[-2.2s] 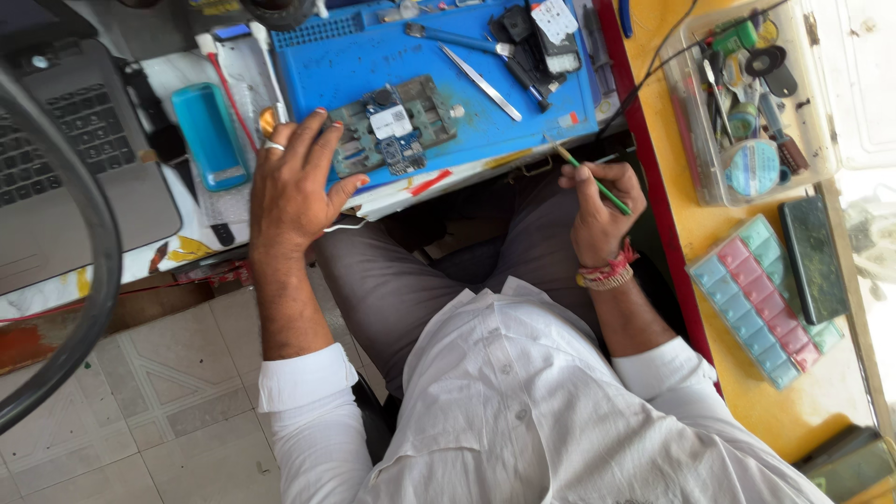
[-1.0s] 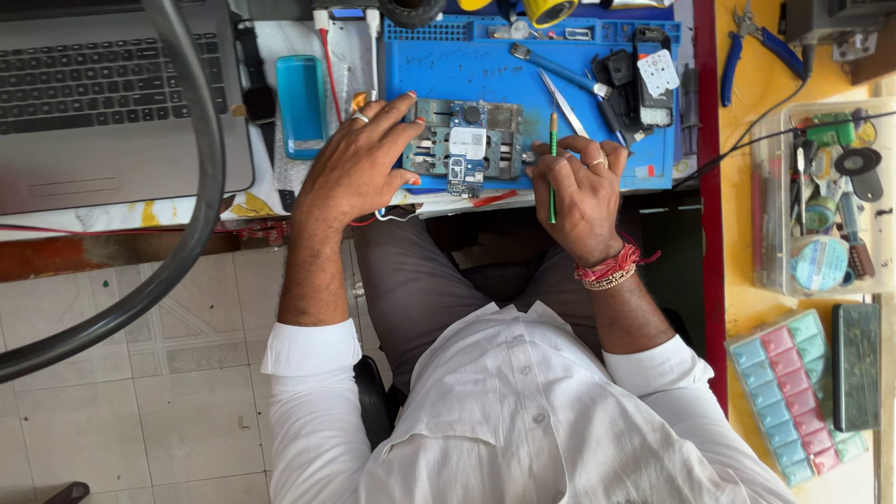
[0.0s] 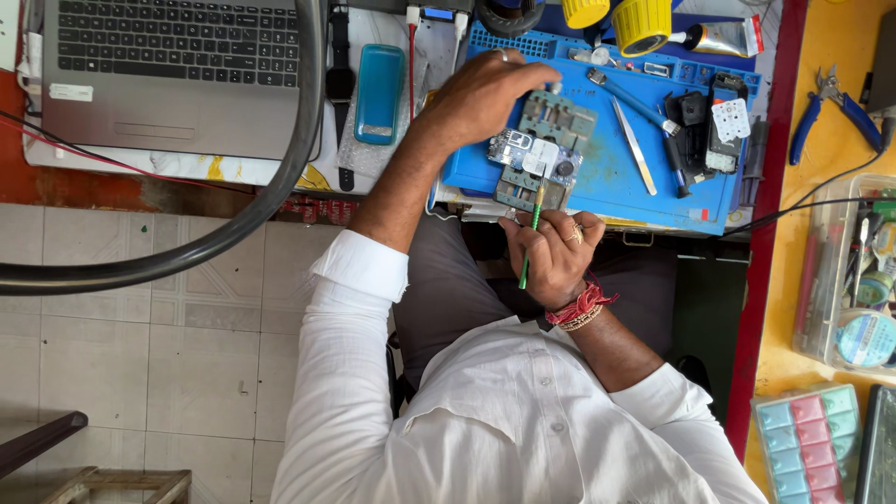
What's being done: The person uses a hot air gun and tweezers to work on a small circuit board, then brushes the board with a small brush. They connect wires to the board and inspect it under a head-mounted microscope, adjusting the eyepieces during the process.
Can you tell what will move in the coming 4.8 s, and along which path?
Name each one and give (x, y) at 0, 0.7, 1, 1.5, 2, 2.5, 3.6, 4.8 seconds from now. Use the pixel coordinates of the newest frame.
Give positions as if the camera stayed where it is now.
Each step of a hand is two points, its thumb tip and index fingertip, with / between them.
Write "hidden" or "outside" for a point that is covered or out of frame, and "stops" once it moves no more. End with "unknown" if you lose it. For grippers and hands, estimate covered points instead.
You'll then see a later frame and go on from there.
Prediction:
green-handled small brush: (532, 235) (521, 274) (625, 287) (695, 181) (662, 130) (665, 124) hidden (642, 139)
grey metal circuit board holder: (543, 154) (550, 157) (563, 175) (548, 173) (525, 164) (525, 164) (531, 157) (545, 178)
small blue circuit board: (536, 157) (541, 158) (551, 172) (539, 165) (524, 153) (524, 153) (530, 146) (545, 169)
blue and silver stereo microscope: (574, 14) (574, 14) (574, 14) (574, 14) (574, 14) outside (580, 127) (580, 127)
left hand: (519, 87)/(554, 78) (485, 211)/(474, 192) (557, 241)/(514, 188) (517, 220)/(505, 160) (482, 82)/(445, 7) (509, 35)/outside (497, 197)/(488, 99) (484, 156)/(486, 141)
right hand: (506, 215)/(522, 233) (498, 269)/(506, 260) (602, 270)/(605, 269) (641, 208)/(665, 190) (655, 169)/(657, 143) (651, 157)/(660, 141) (561, 201)/(595, 110) (620, 180)/(616, 167)

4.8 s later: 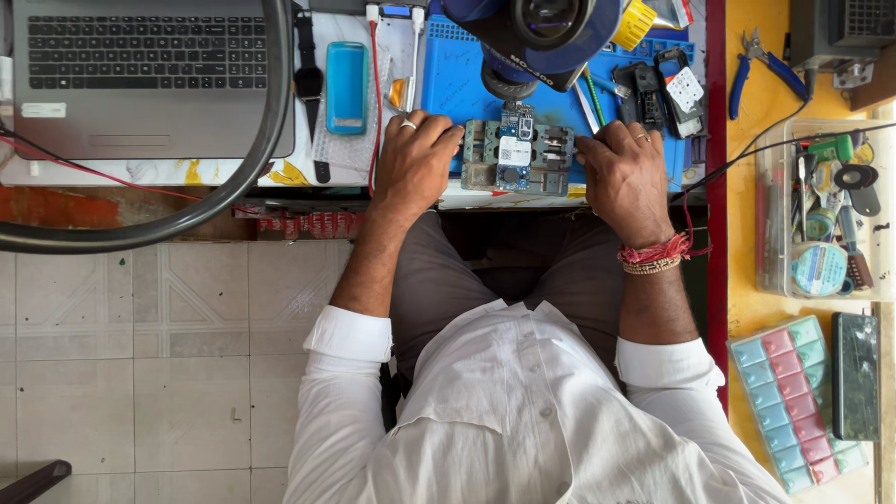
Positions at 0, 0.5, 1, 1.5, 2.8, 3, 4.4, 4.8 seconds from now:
grey metal circuit board holder: (517, 157) (515, 159) (512, 160) (509, 163) (463, 293) (496, 317) hidden hidden
small blue circuit board: (515, 147) (513, 150) (512, 150) (520, 152) (510, 130) stops
left hand: (458, 145)/(458, 131) (458, 140)/(456, 132) (457, 146)/(457, 131) (494, 198)/(482, 101) (422, 343)/(417, 257) (438, 353)/(446, 252) (441, 300)/(431, 271) (452, 280)/(441, 262)
right hand: (584, 153)/(578, 142) (576, 169)/(577, 163) (482, 199)/(531, 163) (503, 178)/(545, 142) (552, 337)/(588, 274) (560, 363)/(572, 342) (763, 9)/outside (678, 49)/(688, 37)

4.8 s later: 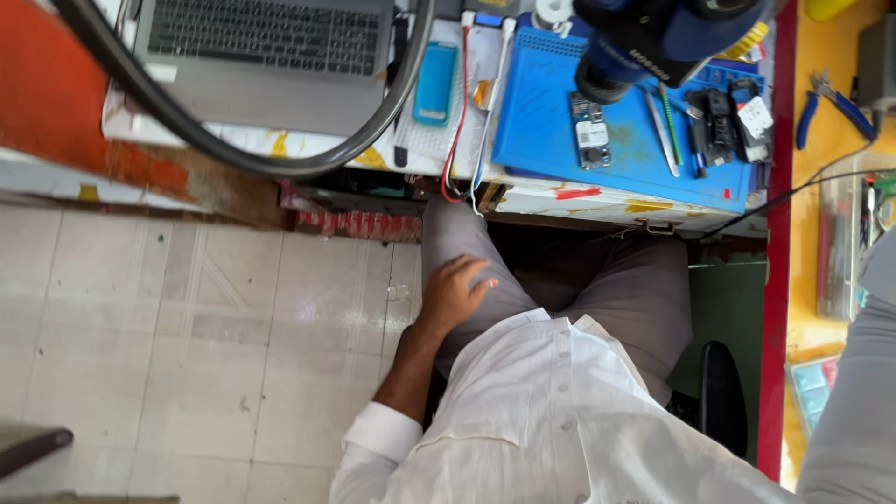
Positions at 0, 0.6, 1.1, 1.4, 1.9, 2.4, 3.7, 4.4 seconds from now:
blue and silver stereo microscope: (658, 35) (658, 35) (658, 35) (658, 35) (658, 35) (658, 35) (720, 36) (696, 38)
red cable with green connector: (452, 147) (433, 168) (460, 210) (499, 244) (504, 237) (525, 250) (478, 205) (503, 193)
left hand: (495, 280)/(486, 262) (437, 199)/(432, 205) (471, 202)/(466, 213) (477, 201)/(471, 214) (563, 281)/(560, 257) (531, 248)/(533, 236) (488, 205)/(497, 197) (554, 112)/(568, 87)
right hand: (745, 65)/(756, 54) (565, 209)/(562, 209) (525, 323)/(504, 280) (648, 361)/(615, 298) (582, 283)/(587, 275) (642, 256)/(625, 234) (613, 103)/(645, 65) (630, 124)/(642, 119)

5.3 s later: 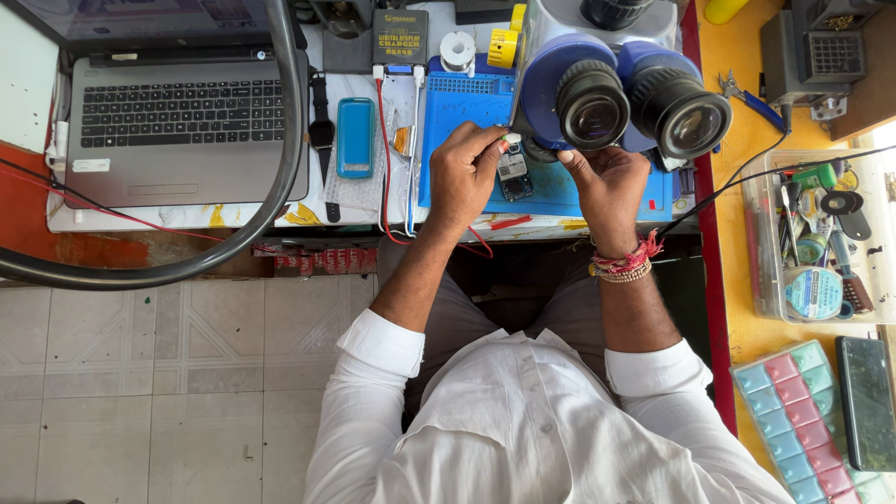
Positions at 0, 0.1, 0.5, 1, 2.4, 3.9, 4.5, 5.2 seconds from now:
small blue circuit board: (514, 168) (514, 168) (512, 157) (512, 164) (535, 181) (516, 207) stops
blue and silver stereo microscope: (602, 73) (608, 73) (618, 73) (607, 87) (574, 88) stops
red cable with green connector: (455, 224) (455, 223) (453, 194) stops
left hand: (509, 140)/(507, 127) (511, 137)/(509, 124) (527, 217)/(519, 190) (517, 210)/(515, 186) (527, 222)/(536, 192) (501, 233)/(521, 202) (500, 238)/(517, 195) (506, 239)/(518, 196)
right hand: (558, 150)/(570, 154) (561, 151)/(572, 152) (559, 155)/(578, 154) (560, 154)/(577, 168) (550, 211)/(552, 202) (592, 264)/(608, 259) (563, 171)/(573, 167) (592, 159)/(588, 156)

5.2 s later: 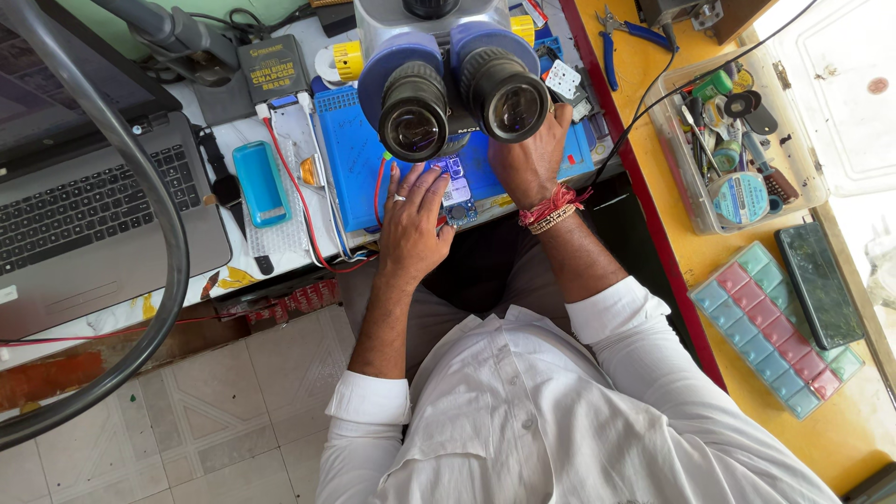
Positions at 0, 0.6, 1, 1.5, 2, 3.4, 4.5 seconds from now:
blue and silver stereo microscope: (448, 67) (448, 67) (448, 67) (448, 67) (448, 67) (432, 52) (425, 80)
left hand: (451, 223)/(446, 178) (454, 220)/(448, 177) (456, 223)/(450, 178) (464, 225)/(451, 180) (457, 224)/(453, 188) (457, 219)/(457, 182) (469, 234)/(455, 187)
right hand: (505, 118)/(499, 116) (482, 96)/(487, 71) (490, 92)/(500, 79) (482, 131)/(478, 111) (494, 160)/(506, 151) (445, 227)/(468, 166) (618, 155)/(607, 122)

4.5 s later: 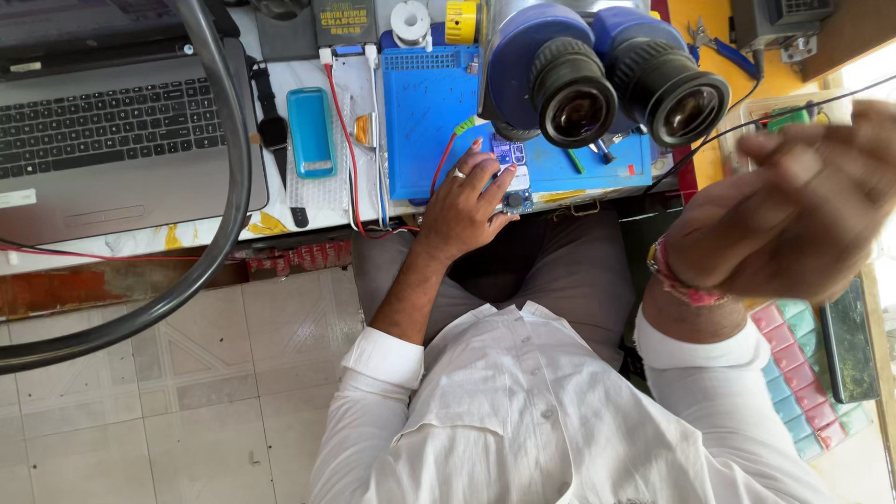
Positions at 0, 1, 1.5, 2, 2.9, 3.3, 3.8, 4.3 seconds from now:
small blue circuit board: (512, 174) (515, 193) (513, 195) hidden hidden hidden hidden hidden
blue and silver stereo microscope: (577, 59) (569, 69) (569, 71) (573, 81) (581, 106) (579, 95) (569, 99) (590, 105)
left hand: (513, 222)/(513, 171) (508, 216)/(514, 176) (506, 213)/(512, 178) (506, 210)/(507, 184) (499, 223)/(486, 187) (509, 218)/(496, 178) (504, 216)/(502, 199) (498, 216)/(501, 191)
right hand: (794, 194)/(793, 155) (618, 32)/(648, 5) (669, 7)/(648, 15) (661, 5)/(648, 13) (660, 17)/(649, 23) (668, 21)/(654, 22) (640, 22)/(648, 23) (627, 64)/(640, 57)

